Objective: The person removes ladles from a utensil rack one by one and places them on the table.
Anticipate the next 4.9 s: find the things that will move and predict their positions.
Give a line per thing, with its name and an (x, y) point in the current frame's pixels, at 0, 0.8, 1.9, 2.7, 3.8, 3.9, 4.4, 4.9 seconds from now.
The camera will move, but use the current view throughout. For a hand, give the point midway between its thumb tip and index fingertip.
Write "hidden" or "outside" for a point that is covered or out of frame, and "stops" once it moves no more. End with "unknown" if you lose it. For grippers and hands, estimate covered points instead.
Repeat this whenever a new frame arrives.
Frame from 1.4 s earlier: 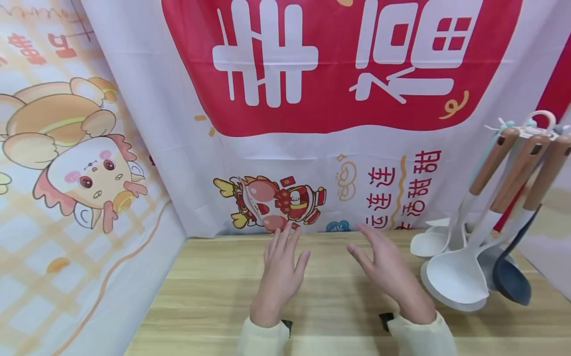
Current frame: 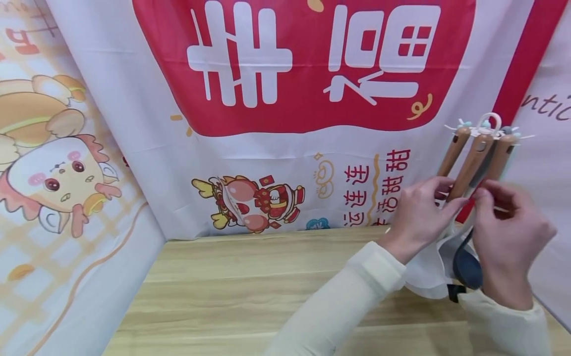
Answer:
large white ladle with wooden handle: (449, 216) (423, 218) (378, 277) (383, 283) (383, 280) (379, 285) stops
white ladle with wooden handle: (443, 173) (443, 173) (443, 173) (443, 173) (443, 173) (443, 173) (443, 173) (439, 197)
left hand: (453, 188) (425, 183) (363, 241) (364, 254) (362, 236) (367, 225) (447, 178) (451, 170)
right hand: (480, 179) (474, 137) (485, 137) (495, 136) stops

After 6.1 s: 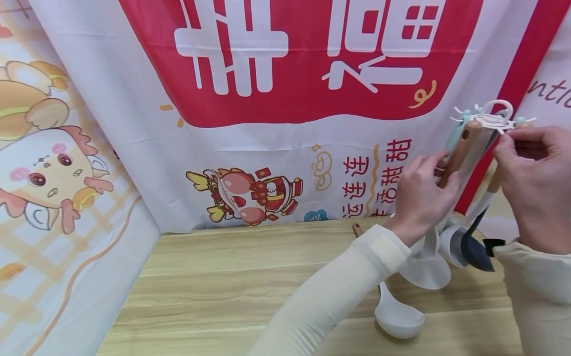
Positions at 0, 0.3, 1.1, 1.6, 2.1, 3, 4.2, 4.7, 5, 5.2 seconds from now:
white ladle with wooden handle: (441, 190) (442, 190) (440, 223) (428, 232) (376, 221) (337, 260) (338, 271) stops
left hand: (449, 163) (448, 164) (454, 203) (435, 205) (382, 186) (330, 221) (328, 238) stops
right hand: (503, 127) (503, 127) (503, 130) (502, 129) (499, 129) (501, 130) (509, 141) (458, 185) (451, 192) (451, 194)

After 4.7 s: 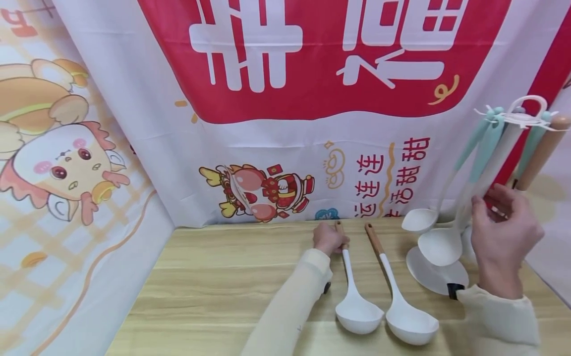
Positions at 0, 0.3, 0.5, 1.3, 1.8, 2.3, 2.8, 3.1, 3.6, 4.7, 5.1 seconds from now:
small white ladle with mint handle: (466, 191) (466, 191) (466, 191) (466, 191) (466, 191) (468, 190) (459, 188) (458, 187) (455, 186) (433, 206) (387, 213)
left hand: (340, 238) (341, 239) (341, 240) (363, 208) (454, 185) (477, 164) (478, 164) (479, 164) (480, 161) (460, 165) (421, 169)
right hand: (480, 186) (473, 194) stops

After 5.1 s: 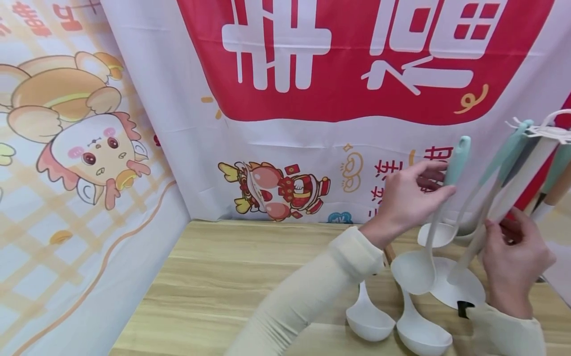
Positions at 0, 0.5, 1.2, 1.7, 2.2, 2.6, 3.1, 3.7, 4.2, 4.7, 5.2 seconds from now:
small white ladle with mint handle: (437, 212) (380, 220) (333, 239) (324, 260) (325, 269) (325, 272) (326, 274) (326, 276) (326, 276) (325, 277) (327, 258)
left hand: (445, 177) (385, 185) (336, 202) (325, 226) (321, 238) (321, 243) (320, 243) (320, 243) (320, 244) (322, 243) (359, 213)

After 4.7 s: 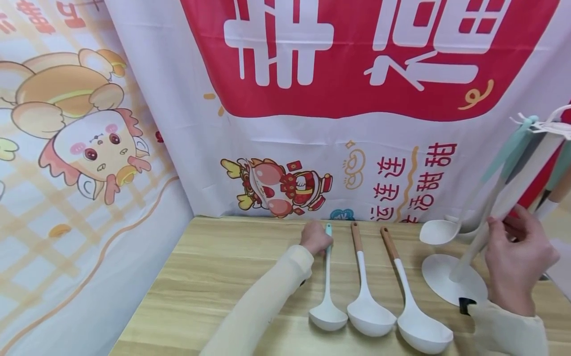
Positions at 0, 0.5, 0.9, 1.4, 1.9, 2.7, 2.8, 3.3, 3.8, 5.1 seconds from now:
white ladle with mint handle: (478, 185) (478, 185) (478, 185) (484, 182) (486, 186) (487, 200) (487, 200) (492, 201) (476, 206) (334, 199)
left hand: (324, 240) (361, 211) (427, 186) (493, 162) (497, 161) (503, 170) (505, 170) (506, 170) (490, 169) (330, 163)

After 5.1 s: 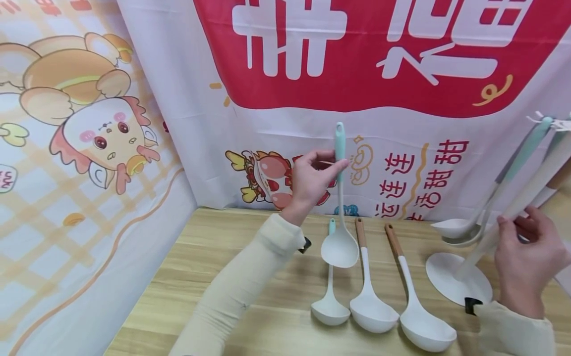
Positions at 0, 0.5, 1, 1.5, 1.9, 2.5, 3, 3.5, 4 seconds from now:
white ladle with mint handle: (341, 195) (309, 218) (299, 250) (298, 262) (299, 264) stops
left hand: (338, 158) (309, 177) (304, 210) (303, 225) (304, 231) (304, 236) stops

